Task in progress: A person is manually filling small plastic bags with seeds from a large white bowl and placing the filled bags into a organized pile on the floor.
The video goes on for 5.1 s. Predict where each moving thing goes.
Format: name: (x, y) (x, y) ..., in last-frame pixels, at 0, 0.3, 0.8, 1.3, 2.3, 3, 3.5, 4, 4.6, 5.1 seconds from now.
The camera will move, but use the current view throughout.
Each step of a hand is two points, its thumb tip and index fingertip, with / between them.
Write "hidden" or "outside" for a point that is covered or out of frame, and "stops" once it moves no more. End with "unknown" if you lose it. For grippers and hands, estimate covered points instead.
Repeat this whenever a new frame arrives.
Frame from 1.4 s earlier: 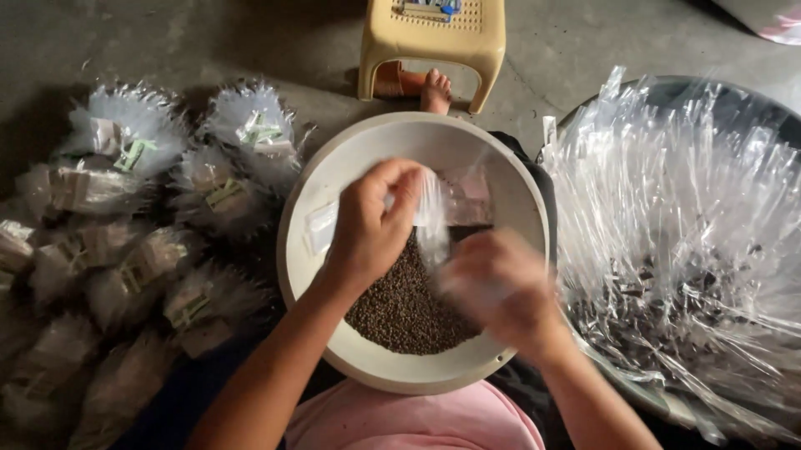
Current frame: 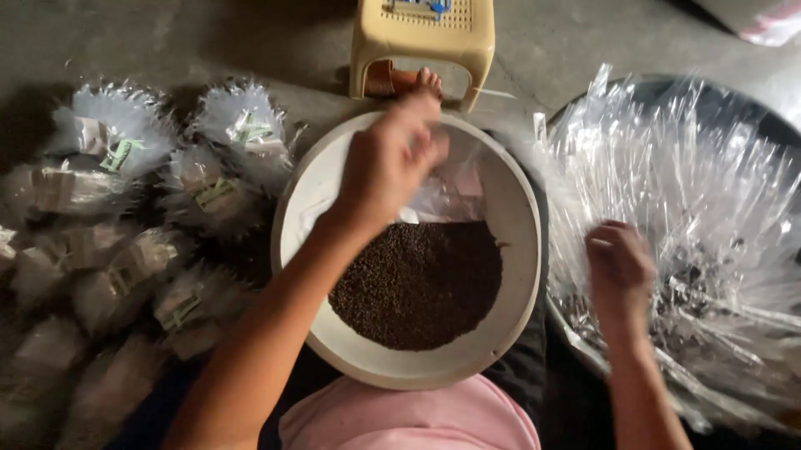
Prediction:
small clear plastic bag: hidden (457, 172) (486, 176) (485, 215) (476, 266) (520, 215) (490, 206) (463, 256) (613, 225) hidden
small blue-handled spoon: hidden hidden (467, 235) (500, 236) (531, 236) (595, 210) (502, 215) (515, 248) (496, 257) (483, 263)
left hand: (438, 139)/(434, 103) (423, 179)/(421, 184) (459, 213)/(470, 221) (507, 213)/(504, 214) (500, 286)/(483, 238) (473, 232)/(478, 247) (460, 240)/(487, 241) (466, 234)/(463, 239) (483, 151)/(473, 148) (488, 208)/(485, 209)
right hand: (590, 243)/(585, 237) (659, 263)/(653, 256) (462, 243)/(462, 239) (475, 244)/(472, 216) (561, 221)/(529, 232) (585, 194)/(565, 210) (497, 213)/(481, 221) (490, 248)/(483, 268) (604, 251)/(604, 249) (518, 237)/(513, 204)

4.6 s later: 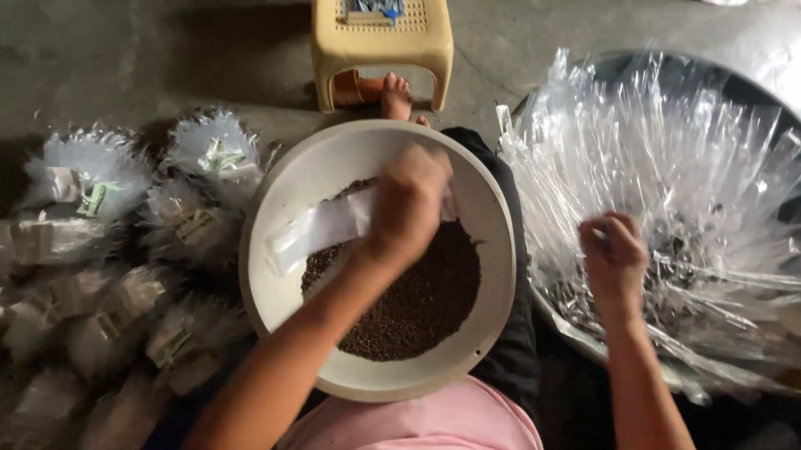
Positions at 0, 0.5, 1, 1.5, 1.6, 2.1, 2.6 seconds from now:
small clear plastic bag: hidden (446, 220) (403, 239) (342, 295) (354, 309) (407, 276) (438, 272)
small blue-handled spoon: (467, 254) (459, 261) (424, 273) (449, 259) (455, 256) (500, 231) hidden
left hand: (439, 150)/(430, 148) (449, 207)/(446, 208) (399, 207)/(397, 200) (382, 271)/(308, 235) (403, 287)/(351, 259) (451, 270)/(437, 249) (468, 284)/(463, 224)
right hand: (583, 233)/(583, 231) (489, 231)/(481, 198) (437, 249)/(427, 214) (448, 257)/(450, 256) (445, 270)/(442, 266) (544, 210)/(527, 211) (471, 260)/(461, 256)

